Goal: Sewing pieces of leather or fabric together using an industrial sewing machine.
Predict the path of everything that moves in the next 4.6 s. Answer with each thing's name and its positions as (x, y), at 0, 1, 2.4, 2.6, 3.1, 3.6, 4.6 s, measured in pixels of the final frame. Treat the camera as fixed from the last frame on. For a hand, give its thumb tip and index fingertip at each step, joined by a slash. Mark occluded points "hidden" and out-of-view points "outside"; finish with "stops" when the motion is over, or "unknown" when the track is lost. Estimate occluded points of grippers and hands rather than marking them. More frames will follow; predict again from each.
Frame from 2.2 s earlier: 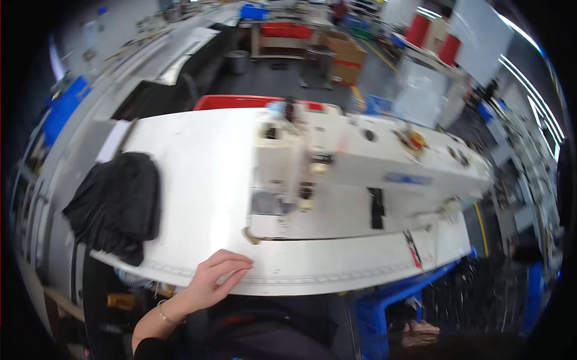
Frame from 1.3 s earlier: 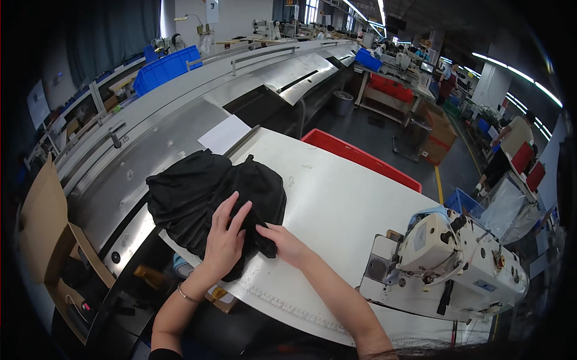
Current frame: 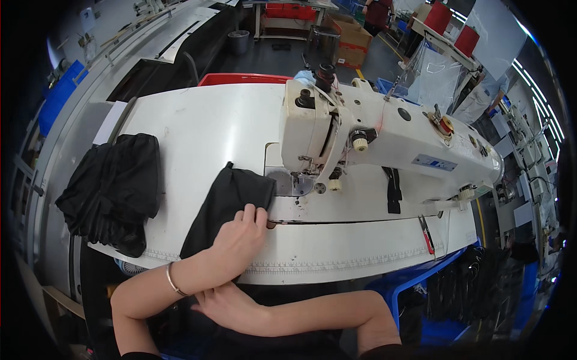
black fabric pouch with label: (225, 207) (251, 234) (257, 200) stops
black zipper strip: (393, 187) (393, 187) (393, 207) (386, 198) (461, 210) (454, 290) (298, 297)
left hand: (256, 237)/(258, 219) (266, 181)/(267, 171) (254, 241)/(266, 233) (331, 252)/(350, 237) (385, 187)/(381, 171) (406, 194)/(399, 194) (212, 269)/(216, 263)
right hand: (209, 306)/(199, 282) (286, 276)/(269, 249) (375, 160)/(376, 149) (382, 161)/(385, 149) (442, 235)/(442, 214) (419, 275)/(407, 258) (370, 281)/(359, 285)

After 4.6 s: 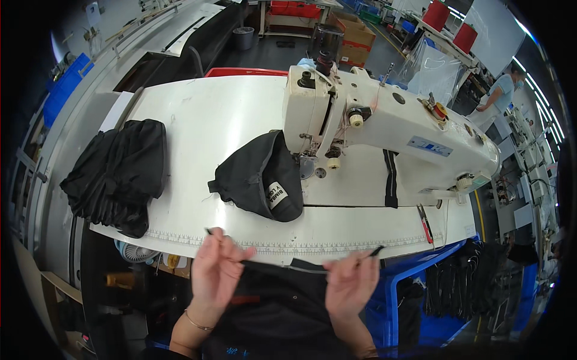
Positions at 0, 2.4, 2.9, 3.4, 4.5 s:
black fabric pouch with label: (258, 178) hidden hidden (223, 163) (239, 146)
black zipper strip: (302, 265) (294, 222) (295, 220) (298, 213) (301, 198)
right hand: (373, 262)/(363, 265) (300, 231)/(300, 222) (301, 227)/(295, 208) (309, 219)/(300, 205) (323, 204)/(315, 198)

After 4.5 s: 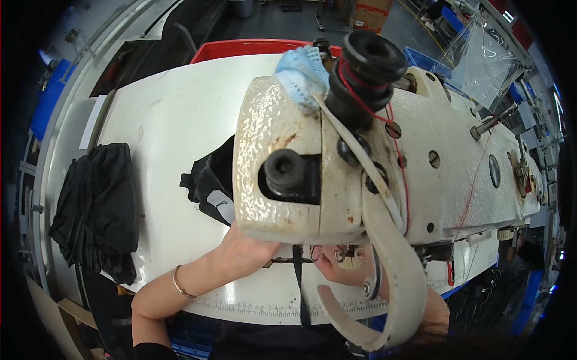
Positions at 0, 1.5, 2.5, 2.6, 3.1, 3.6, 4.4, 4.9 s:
black fabric pouch with label: (215, 184) (207, 222) (212, 243) (210, 244) (203, 236) (233, 221) (247, 242) (241, 249)
black zipper strip: (298, 268) (293, 278) (294, 286) (292, 287) (295, 282) (294, 272) (305, 272) (300, 273)
left hand: (273, 239)/(290, 219) (271, 265)/(289, 253) (273, 283)/(287, 261) (273, 283)/(287, 262) (276, 273)/(292, 254) (257, 308)/(258, 303) (265, 319)/(260, 314) (261, 321)/(263, 316)
right hand: (332, 240)/(322, 233) (314, 282)/(313, 276) (315, 288)/(315, 278) (315, 289)/(315, 281) (314, 271)/(298, 261) (302, 321)/(287, 316) (316, 325)/(315, 313) (311, 330)/(299, 317)

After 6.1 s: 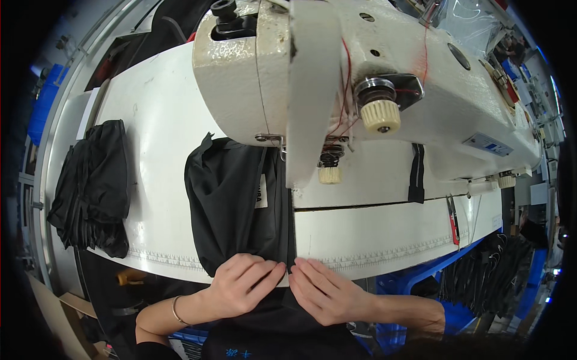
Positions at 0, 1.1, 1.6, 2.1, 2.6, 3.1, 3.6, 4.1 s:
black fabric pouch with label: (239, 202) (241, 206) (241, 206) (239, 211) (282, 221) (286, 221) (200, 151) (200, 118)
black zipper strip: (291, 229) (292, 226) (293, 228) (292, 217) (306, 233) (303, 229) (313, 222) (318, 235)
left hand: (268, 283)/(280, 266) (266, 280)/(281, 266) (271, 279)/(283, 265) (273, 253)/(283, 236) (263, 206)/(277, 191) (259, 209)/(275, 194) (253, 211)/(277, 191) (256, 194)/(274, 175)
right hand: (307, 291)/(300, 279) (306, 296)/(299, 278) (307, 296)/(299, 279) (304, 270)/(298, 256) (302, 229)/(298, 215) (310, 225)/(305, 213) (398, 218)/(388, 208) (301, 211)/(294, 202)

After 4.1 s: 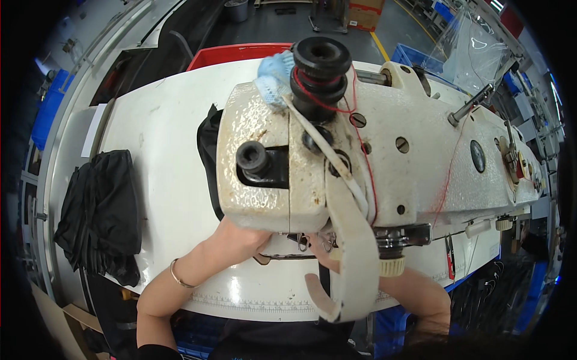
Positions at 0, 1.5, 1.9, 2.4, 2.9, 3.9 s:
black fabric pouch with label: (209, 157) (184, 227) (184, 205) (199, 182) (206, 190) (198, 220)
black zipper strip: (323, 274) (288, 272) (278, 259) (287, 272) (292, 252) (291, 295)
left hand: (265, 235)/(283, 219) (267, 246)/(265, 228) (265, 201)/(271, 186) (282, 193)/(294, 168) (191, 257)/(197, 240) (252, 247)/(246, 229)
right hand: (307, 252)/(301, 242) (290, 254)/(282, 250) (294, 250)/(285, 237) (321, 252)/(299, 237) (295, 337)/(272, 326) (256, 249)/(258, 225)

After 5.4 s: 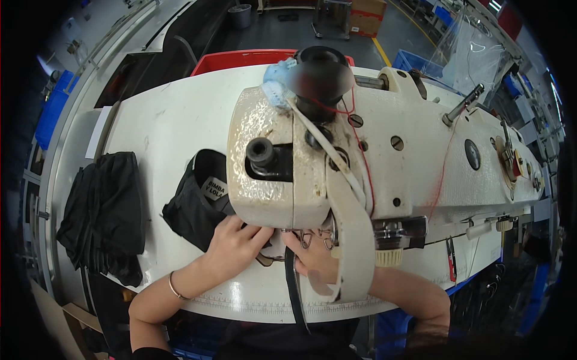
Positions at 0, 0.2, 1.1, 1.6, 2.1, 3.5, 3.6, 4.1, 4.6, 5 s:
black fabric pouch with label: (200, 203) (201, 205) (188, 215) (185, 217) (184, 217) (203, 193) (205, 194) (201, 197) stops
left hand: (256, 243)/(267, 226) (260, 244)/(272, 225) (266, 255)/(278, 234) (261, 254)/(280, 233) (264, 253)/(282, 231) (276, 239)/(288, 226) (277, 243)/(289, 228) (275, 237)/(287, 224) (274, 242)/(288, 231) (277, 244)/(289, 232)
right hand: (295, 256)/(284, 238) (298, 256)/(286, 235) (296, 271)/(299, 262) (293, 273)/(295, 257) (296, 274)/(296, 259) (316, 252)/(304, 242) (322, 248)/(304, 240) (310, 250)/(304, 240) (308, 257)/(300, 255) (310, 255)/(302, 251)

